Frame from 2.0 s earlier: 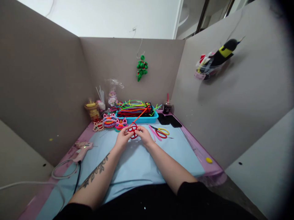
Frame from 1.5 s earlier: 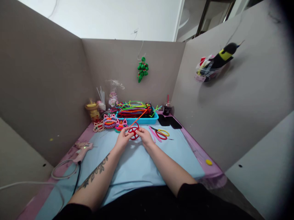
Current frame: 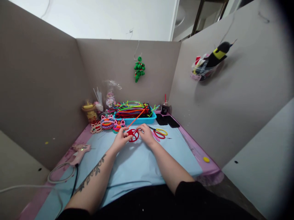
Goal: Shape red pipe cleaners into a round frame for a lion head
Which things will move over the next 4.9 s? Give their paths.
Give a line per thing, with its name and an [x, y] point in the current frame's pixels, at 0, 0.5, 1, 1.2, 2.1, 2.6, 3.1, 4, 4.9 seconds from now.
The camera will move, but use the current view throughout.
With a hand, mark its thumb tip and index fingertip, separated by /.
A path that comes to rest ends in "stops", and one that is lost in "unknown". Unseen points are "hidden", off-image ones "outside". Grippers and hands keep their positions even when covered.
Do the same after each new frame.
red pipe cleaner frame: [133, 135] [130, 133] [131, 133] [131, 134] [130, 135] [128, 132] [127, 132] [131, 133] [132, 135]
left hand: [133, 136]/[129, 130] [131, 133]/[126, 129] [131, 134]/[128, 129] [132, 134]/[128, 129] [130, 132]/[126, 128] [128, 131]/[124, 127] [128, 131]/[123, 128] [131, 133]/[129, 129] [131, 134]/[130, 130]
right hand: [139, 130]/[136, 130] [139, 130]/[136, 130] [137, 131]/[136, 131] [136, 132]/[136, 131] [135, 132]/[131, 133] [130, 136]/[131, 133] [130, 136]/[129, 138] [134, 133]/[133, 134] [133, 133]/[132, 136]

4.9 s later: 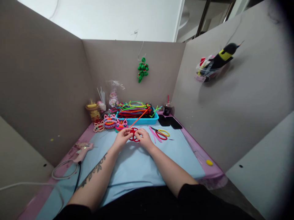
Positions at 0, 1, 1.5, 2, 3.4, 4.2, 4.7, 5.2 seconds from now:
right hand: [135, 133]/[134, 136] [141, 128]/[140, 129] [135, 132]/[136, 135] [138, 130]/[137, 132] [136, 131]/[136, 134] [139, 129]/[138, 132] unknown

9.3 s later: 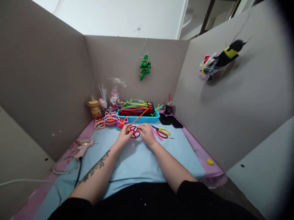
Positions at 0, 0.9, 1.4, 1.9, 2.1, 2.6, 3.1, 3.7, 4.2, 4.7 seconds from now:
right hand: [139, 129]/[136, 128] [137, 131]/[135, 131] [139, 136]/[135, 129] [138, 131]/[136, 131] [138, 131]/[135, 132] [136, 131]/[133, 131] [138, 129]/[135, 130] [140, 127]/[138, 125] [135, 131]/[137, 134] [137, 129]/[137, 131]

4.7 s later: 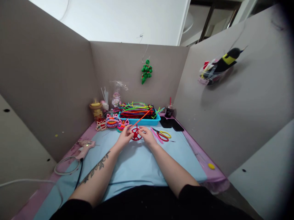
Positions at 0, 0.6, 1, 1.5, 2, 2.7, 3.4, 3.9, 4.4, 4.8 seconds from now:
left hand: [135, 134]/[132, 125] [135, 135]/[133, 125] [135, 132]/[131, 126] [134, 132]/[131, 129] [136, 135]/[134, 128] [135, 135]/[135, 127] [131, 130]/[129, 124] [137, 133]/[137, 128] stops

